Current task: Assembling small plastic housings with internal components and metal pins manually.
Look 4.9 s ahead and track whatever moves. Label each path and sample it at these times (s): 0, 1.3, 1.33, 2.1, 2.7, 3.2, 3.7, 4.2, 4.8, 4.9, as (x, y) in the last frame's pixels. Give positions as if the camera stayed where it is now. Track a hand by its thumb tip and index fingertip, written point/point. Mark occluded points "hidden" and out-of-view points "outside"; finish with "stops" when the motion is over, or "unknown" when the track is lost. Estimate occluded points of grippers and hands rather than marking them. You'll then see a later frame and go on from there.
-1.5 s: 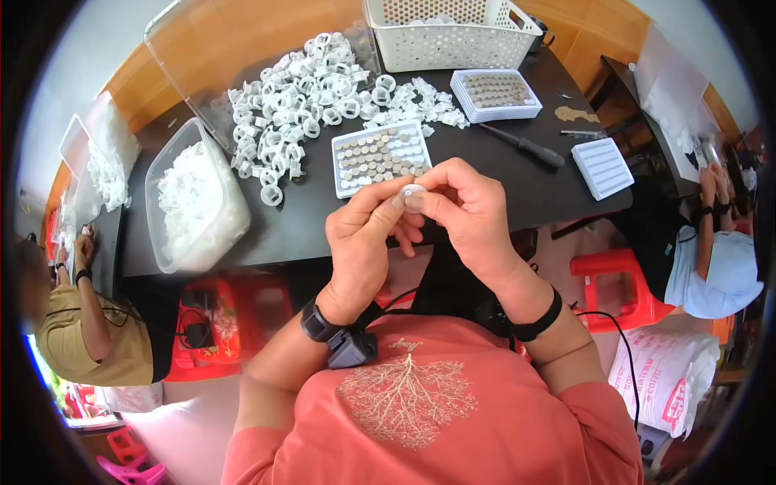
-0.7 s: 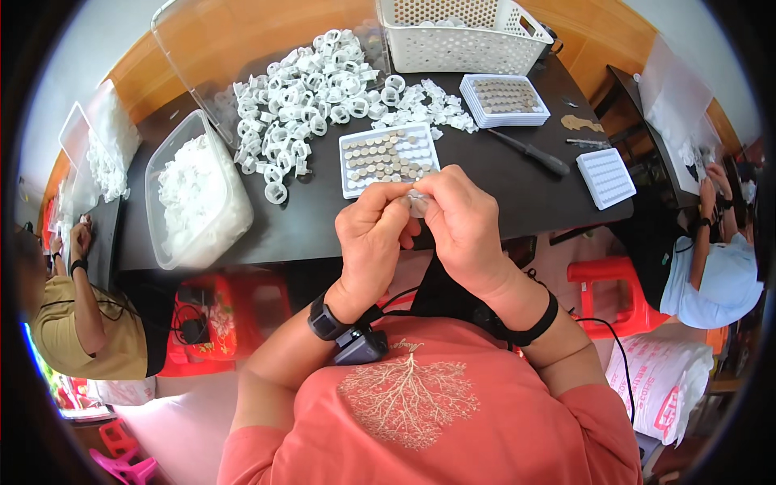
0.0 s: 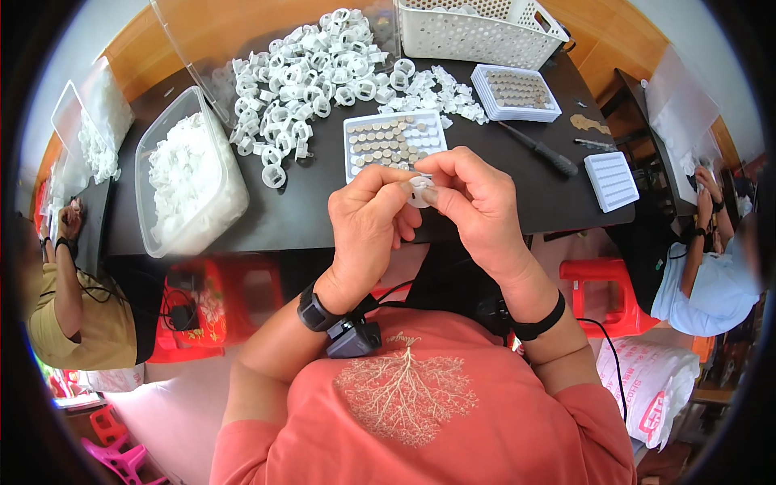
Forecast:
left hand: (400, 184)/(417, 185) (406, 190)/(416, 189) (406, 189)/(416, 189) (419, 192)/(430, 169) (407, 206)/(415, 177) (393, 200)/(407, 180) (385, 186)/(409, 182) stops
right hand: (436, 192)/(426, 175) (428, 190)/(432, 186) (428, 191)/(432, 186) (447, 173)/(445, 168) (432, 192)/(435, 185) (426, 196)/(432, 196) (434, 192)/(443, 197) (429, 190)/(431, 191) stops

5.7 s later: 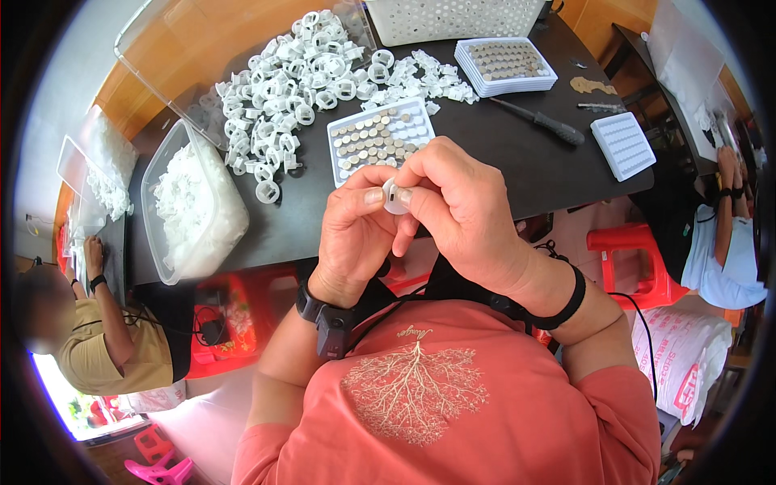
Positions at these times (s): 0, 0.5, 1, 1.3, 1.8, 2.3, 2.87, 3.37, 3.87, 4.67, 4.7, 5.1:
round white plastic housing: (396, 196) (404, 190) (418, 184) (419, 180) (416, 187) (407, 169) hidden hidden hidden hidden hidden hidden
round white plastic housing: (346, 89) (346, 89) (346, 89) (346, 89) (346, 89) (346, 89) (346, 89) (347, 94) (354, 132) (354, 183) (352, 182) (355, 187)
left hand: (371, 189)/(398, 179) (378, 189)/(402, 176) (402, 184)/(412, 158) (402, 189)/(409, 165) (399, 190)/(409, 175) (388, 180)/(397, 159) (371, 193)/(379, 172) (371, 193)/(378, 170) (337, 181)/(344, 145) (342, 197)/(358, 170) (337, 195)/(354, 169) (339, 199)/(356, 177)
right hand: (410, 190)/(415, 188) (408, 188)/(422, 186) (429, 178)/(445, 182) (432, 178)/(444, 181) (423, 184)/(437, 186) (418, 169)/(433, 167) (361, 70)/(364, 64) (358, 82)/(366, 75) (368, 124)/(381, 126) (426, 137)/(431, 138) (439, 123)/(442, 120) (434, 142)/(428, 142)

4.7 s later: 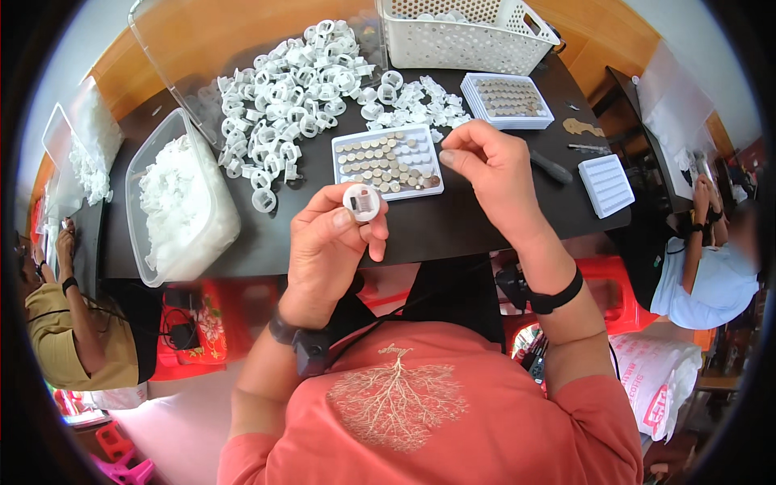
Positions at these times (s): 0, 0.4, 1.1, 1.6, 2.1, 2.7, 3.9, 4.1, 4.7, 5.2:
round white plastic housing: (361, 202) (364, 208) (366, 204) (366, 207) (376, 215) (368, 214) (369, 207) stops
silver button cell: hidden (423, 180) (379, 195) (367, 208) (376, 217) (368, 217) hidden hidden hidden hidden
silver button cell: hidden hidden hidden hidden hidden (436, 181) (373, 209) stops
left hand: (344, 214)/(362, 190) (346, 218)/(363, 197) (343, 208)/(365, 189) (351, 209)/(366, 192) (361, 217)/(376, 199) (347, 219)/(368, 197) (354, 207)/(370, 193) stops
right hand: (446, 153)/(449, 151) (436, 171)/(430, 169) (393, 193)/(389, 191) (381, 211)/(384, 204) (385, 214)/(391, 201) (442, 176)/(436, 171) (385, 207)/(389, 209) (383, 209)/(387, 211) (384, 205)/(386, 199) (380, 203)/(380, 194)

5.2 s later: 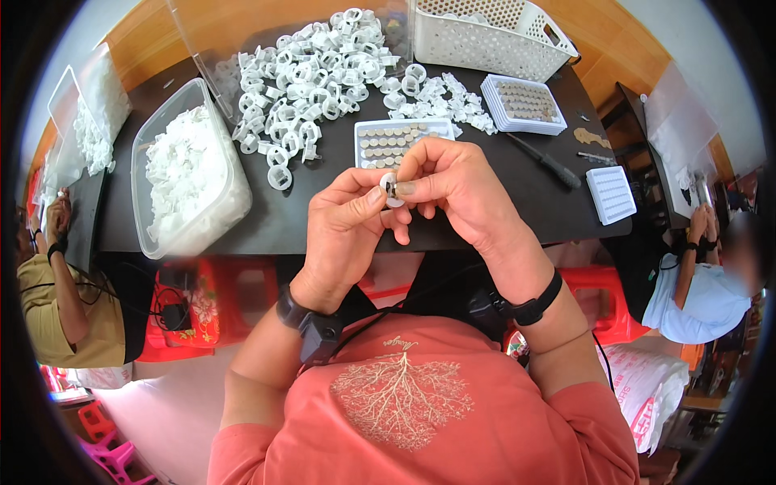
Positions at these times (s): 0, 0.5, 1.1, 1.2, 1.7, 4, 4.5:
round white plastic housing: (392, 189) (388, 185) (390, 186) (392, 187) (392, 185) (402, 201) (403, 201)
left hand: (378, 186)/(391, 179) (372, 180)/(389, 173) (372, 180)/(391, 172) (375, 182)/(391, 173) (378, 183)/(393, 174) (394, 207)/(404, 180) (390, 204)/(403, 179)
right hand: (403, 188)/(404, 179) (398, 186)/(404, 182) (399, 188)/(403, 186) (402, 184)/(406, 178) (398, 182)/(407, 174) (461, 138)/(460, 132) (472, 166)/(473, 161)

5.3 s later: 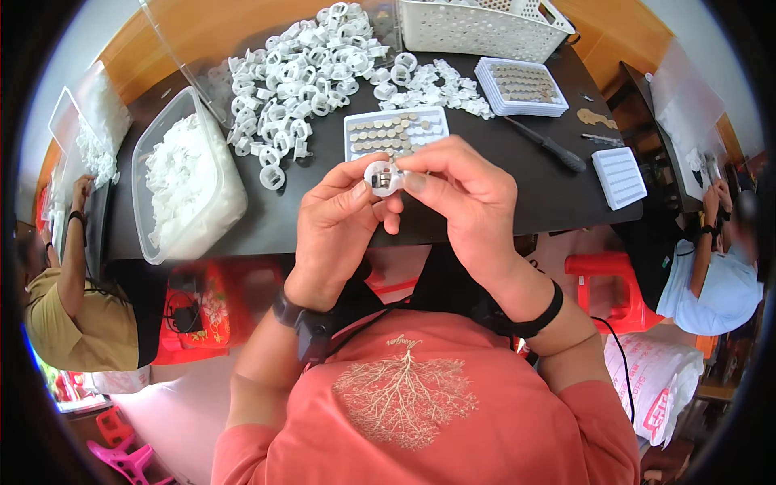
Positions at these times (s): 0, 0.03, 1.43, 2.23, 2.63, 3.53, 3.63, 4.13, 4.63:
round white plastic housing: (337, 101) (337, 101) (337, 101) (337, 101) (343, 96) (402, 201) (402, 200) (405, 208) (378, 197)
left hand: (360, 183)/(382, 156) (359, 183)/(381, 156) (370, 190)/(382, 166) (362, 193)/(381, 172) (362, 190)/(381, 168) (376, 204)/(389, 188) (378, 202)/(394, 187) (377, 198)/(398, 186) (355, 202)/(369, 195)
right hand: (410, 180)/(407, 176) (403, 173)/(399, 170) (390, 178)/(404, 182) (360, 86)/(364, 78) (345, 98)/(354, 93) (414, 222)/(409, 183) (417, 218)/(410, 180) (423, 222)/(412, 187) (454, 142)/(451, 135)

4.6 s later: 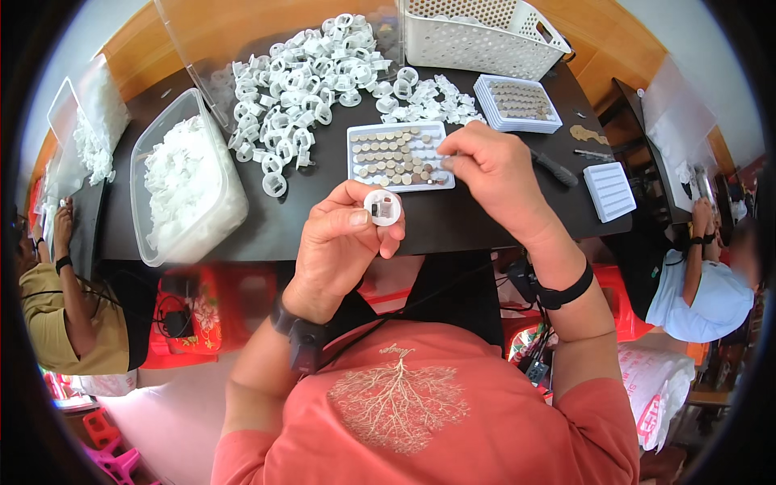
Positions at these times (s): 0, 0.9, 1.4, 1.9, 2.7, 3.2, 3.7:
round white plastic housing: (382, 207) (387, 205) (394, 211) (389, 221) (394, 216) stops
silver button cell: (444, 162) (403, 199) (396, 211) (391, 221) (393, 217) (395, 215) (400, 216)
left hand: (360, 212)/(373, 206) (367, 208)/(381, 197) (378, 216)/(383, 202) (378, 228)/(378, 213) (380, 215)/(385, 203) (375, 212)/(382, 201) (381, 213)/(389, 202)
right hand: (454, 157)/(451, 150) (413, 201)/(416, 197) (414, 215)/(414, 211) (407, 221)/(405, 227) (406, 226)/(409, 218) (411, 226)/(413, 223) (418, 224)/(416, 217)

